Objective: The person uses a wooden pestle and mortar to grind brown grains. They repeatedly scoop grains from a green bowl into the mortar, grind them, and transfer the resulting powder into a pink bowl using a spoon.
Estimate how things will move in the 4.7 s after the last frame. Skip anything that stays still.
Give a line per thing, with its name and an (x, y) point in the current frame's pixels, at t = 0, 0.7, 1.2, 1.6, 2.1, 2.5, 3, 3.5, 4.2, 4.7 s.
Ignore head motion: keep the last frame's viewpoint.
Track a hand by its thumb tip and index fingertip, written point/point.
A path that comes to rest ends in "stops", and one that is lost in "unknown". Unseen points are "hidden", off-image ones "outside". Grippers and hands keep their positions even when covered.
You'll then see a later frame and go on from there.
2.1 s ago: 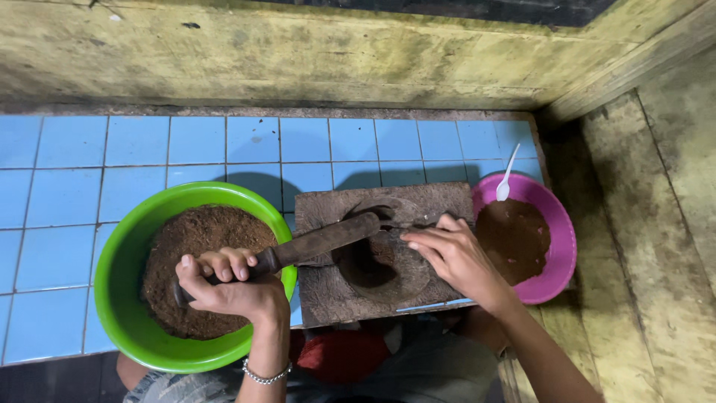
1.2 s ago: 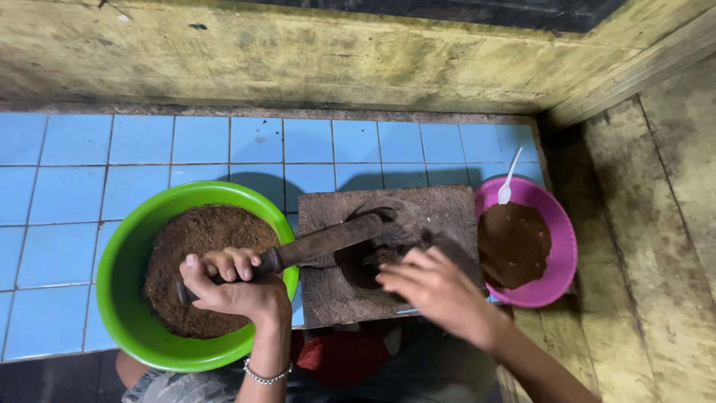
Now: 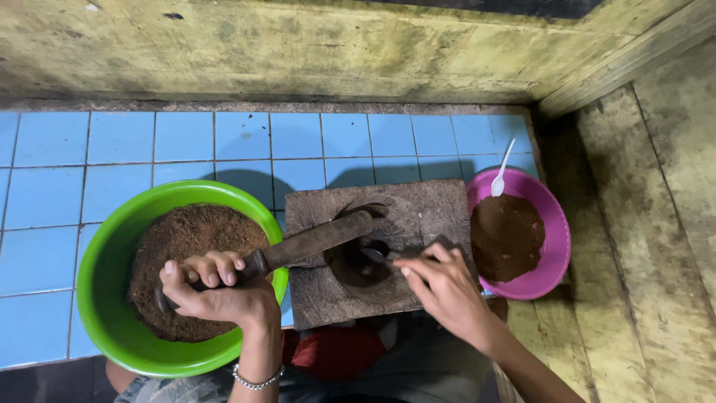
metal spoon: (393, 262) (392, 267) (392, 261) (405, 260) (404, 236) (391, 262) (394, 264) (391, 261) (396, 228) (390, 237)
right hand: (407, 275)/(396, 262) (403, 273)/(395, 267) (405, 269)/(399, 260) (424, 278)/(410, 262) (416, 253)/(408, 247) (400, 269)/(393, 258) (401, 266)/(393, 258) (400, 262)/(394, 254) (401, 245)/(390, 240) (387, 262)/(376, 258)

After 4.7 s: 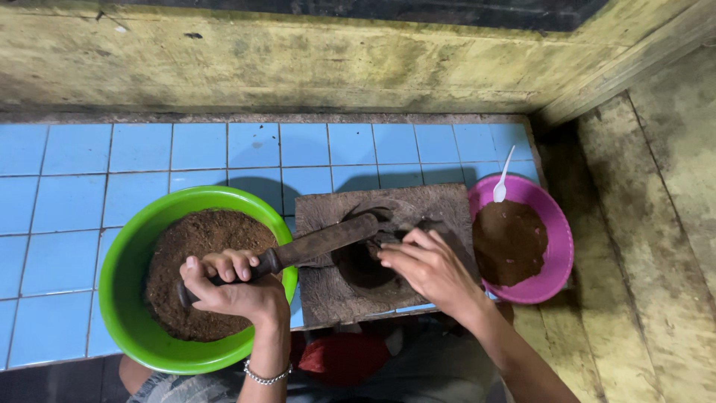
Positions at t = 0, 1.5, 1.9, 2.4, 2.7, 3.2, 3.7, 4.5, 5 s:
dark wooden pestle: (282, 256) (282, 257) (281, 257) (282, 255) (284, 256) (307, 257) (383, 248) (402, 257) (409, 256)
metal spoon: (393, 238) (406, 234) (396, 264) (401, 261) (403, 258) (473, 234) (484, 237) stops
left hand: (190, 260)/(213, 275) (191, 260)/(213, 276) (191, 262)/(217, 279) (193, 263)/(217, 280) (192, 264)/(216, 279) (212, 259)/(237, 283) (338, 252)/(345, 281) (374, 254)/(385, 277) (379, 264)/(384, 297)
right hand: (390, 262)/(379, 258) (409, 247)/(403, 245) (403, 270)/(398, 263) (408, 267)/(404, 260) (411, 260)/(408, 252) (509, 248)/(491, 239) (518, 259)/(499, 251) (525, 263)/(503, 254) (526, 254)/(507, 253)

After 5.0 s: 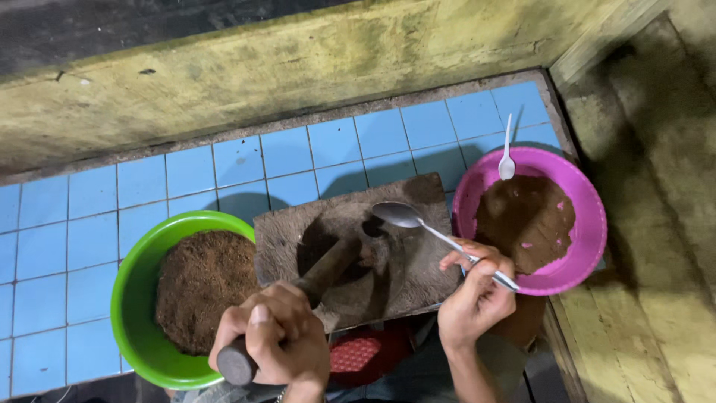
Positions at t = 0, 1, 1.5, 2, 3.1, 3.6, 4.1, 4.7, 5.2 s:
dark wooden pestle: (307, 291) (330, 283) (332, 274) (313, 289) (326, 284) (329, 288) (329, 284) (328, 287) (313, 292)
left hand: (259, 309)/(277, 341) (301, 281)/(318, 312) (309, 266)/(320, 289) (278, 283)/(296, 320) (316, 264)/(325, 296) (324, 269)/(329, 305) (330, 266)/(332, 302) (314, 279)/(323, 288) (306, 284)/(303, 324)
right hand: (489, 258)/(470, 256) (473, 269)/(460, 257) (475, 270)/(460, 256) (472, 270)/(457, 258) (473, 271)/(457, 259) stops

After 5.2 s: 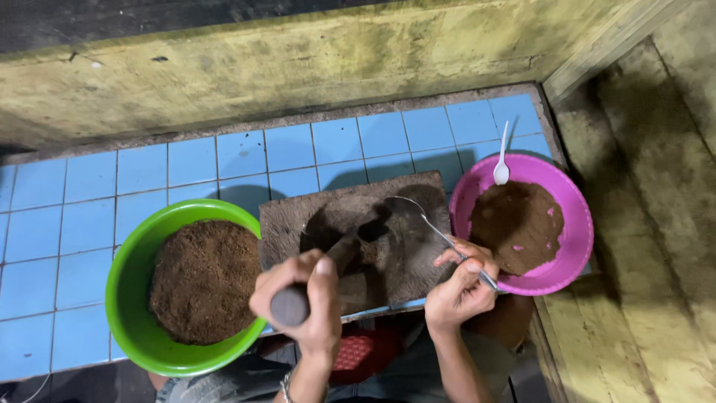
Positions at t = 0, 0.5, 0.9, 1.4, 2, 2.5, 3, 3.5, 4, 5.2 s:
dark wooden pestle: (328, 266) (332, 268) (334, 269) (329, 262) (342, 264) (348, 260) (351, 260) (349, 260) (337, 249) (348, 263)
left hand: (322, 257)/(317, 296) (319, 247)/(328, 280) (327, 249)/(332, 284) (325, 265)/(321, 299) (315, 258)/(328, 295) (340, 246)/(334, 274) (340, 256)/(347, 281) (329, 259)/(344, 282) (333, 239)/(322, 277) (337, 241)/(344, 276)

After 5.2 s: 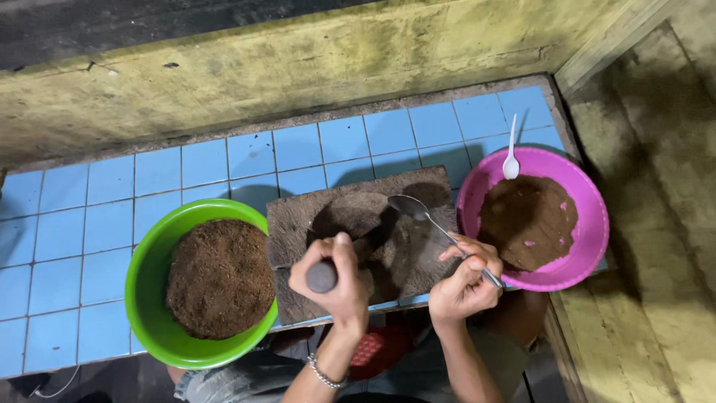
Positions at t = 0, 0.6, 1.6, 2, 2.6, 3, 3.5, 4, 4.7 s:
dark wooden pestle: (348, 256) (342, 266) (333, 255) (345, 258) (346, 257) (338, 254) (333, 254) (342, 248) (340, 248)
left hand: (337, 235)/(345, 269) (327, 248)/(333, 283) (333, 251)/(324, 287) (337, 237)/(339, 273) (332, 240)/(336, 275) (320, 248)/(322, 284) (311, 235)/(321, 270) (333, 215)/(343, 249) (321, 224)/(328, 257)

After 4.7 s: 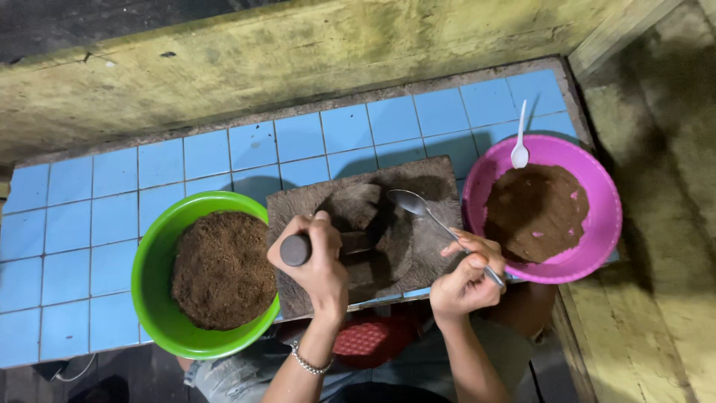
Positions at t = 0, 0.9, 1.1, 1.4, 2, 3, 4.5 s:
left hand: (318, 218)/(326, 252) (304, 240)/(310, 283) (334, 224)/(342, 259) (316, 220)/(327, 258) (326, 218)/(337, 251) (324, 204)/(337, 238) (338, 230)/(340, 266)

